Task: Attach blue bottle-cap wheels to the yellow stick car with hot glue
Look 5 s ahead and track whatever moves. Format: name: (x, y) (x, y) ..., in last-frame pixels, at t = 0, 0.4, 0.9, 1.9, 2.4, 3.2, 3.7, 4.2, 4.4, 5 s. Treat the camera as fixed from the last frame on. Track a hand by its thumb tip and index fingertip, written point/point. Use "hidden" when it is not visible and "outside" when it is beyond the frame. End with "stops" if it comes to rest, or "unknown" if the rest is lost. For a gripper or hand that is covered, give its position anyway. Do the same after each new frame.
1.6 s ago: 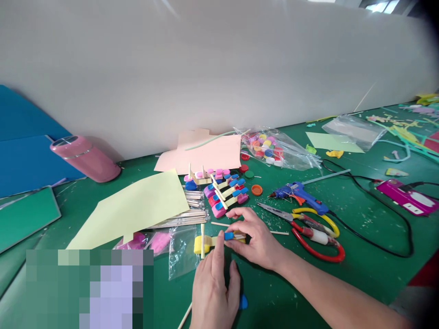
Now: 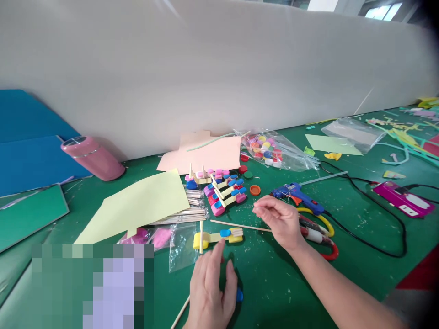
left hand: (228, 266)/(225, 242) (241, 274)/(248, 268) (236, 262)/(226, 240) (231, 254)/(223, 232) (232, 257)/(225, 234) (232, 257)/(221, 230) stops
right hand: (256, 209)/(253, 211) (262, 206)/(263, 225) (249, 222)/(241, 217) (236, 233)/(228, 229) (234, 234)/(227, 231) (241, 234)/(231, 233) (245, 236)/(232, 231) (244, 254)/(232, 234) stops

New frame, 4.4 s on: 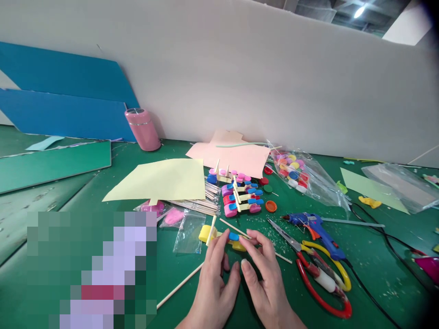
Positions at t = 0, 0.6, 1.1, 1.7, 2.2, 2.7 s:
left hand: (234, 261)/(231, 230) (232, 261)/(230, 230) (232, 260)/(227, 230) (250, 297)/(259, 306) unknown
right hand: (246, 264)/(240, 239) (246, 262)/(240, 238) (253, 254)/(250, 238) (282, 245)/(275, 262) unknown

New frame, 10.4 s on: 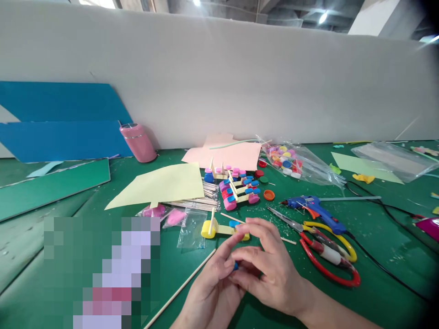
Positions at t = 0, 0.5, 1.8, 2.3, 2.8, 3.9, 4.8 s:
small blue clay piece: (236, 266) (243, 264) (244, 256) (244, 254) (244, 256) (235, 257) (244, 251)
left hand: (235, 259)/(243, 234) (240, 261)/(241, 272) (243, 252)/(246, 256) (243, 253)/(246, 262) (244, 255)/(248, 262) (244, 258)/(248, 260) (241, 250)/(244, 269)
right hand: (236, 269)/(233, 262) (244, 276)/(244, 262) (243, 260)/(233, 248) (241, 262)/(234, 249) (241, 261)/(231, 251) (242, 262)/(230, 252) (241, 258)/(234, 248)

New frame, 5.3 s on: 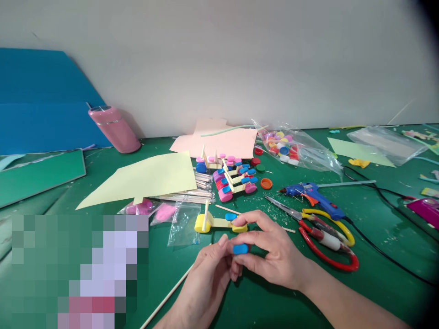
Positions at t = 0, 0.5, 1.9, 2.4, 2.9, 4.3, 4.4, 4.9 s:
small blue clay piece: (240, 249) (239, 250) (243, 270) (246, 299) (245, 266) (240, 259) (240, 259) (237, 251)
left hand: (230, 236)/(240, 257) (241, 250)/(246, 258) (245, 268)/(251, 281) (251, 303)/(247, 316) (234, 253)/(242, 275) (241, 250)/(247, 258) (242, 250)/(247, 258) (246, 257)/(251, 262)
right hand: (238, 256)/(233, 251) (236, 264)/(227, 242) (251, 291)/(232, 252) outside/(227, 285) (246, 292)/(238, 257) (234, 269)/(229, 248) stops

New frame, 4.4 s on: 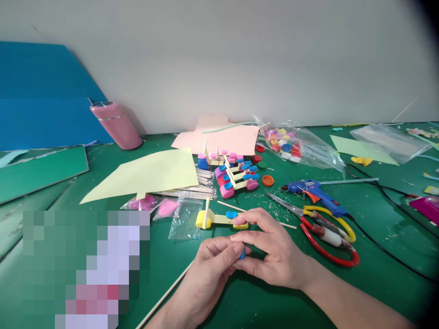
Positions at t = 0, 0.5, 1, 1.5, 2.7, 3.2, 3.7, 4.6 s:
small blue clay piece: (241, 253) (239, 245) (238, 245) (238, 246) (237, 255) (236, 250) stops
right hand: (236, 262)/(231, 243) (238, 261)/(231, 240) (237, 263)/(231, 240) (236, 261)/(229, 242) (232, 264)/(225, 241) (233, 261)/(227, 239) (233, 263)/(227, 237) (266, 240)/(257, 213)

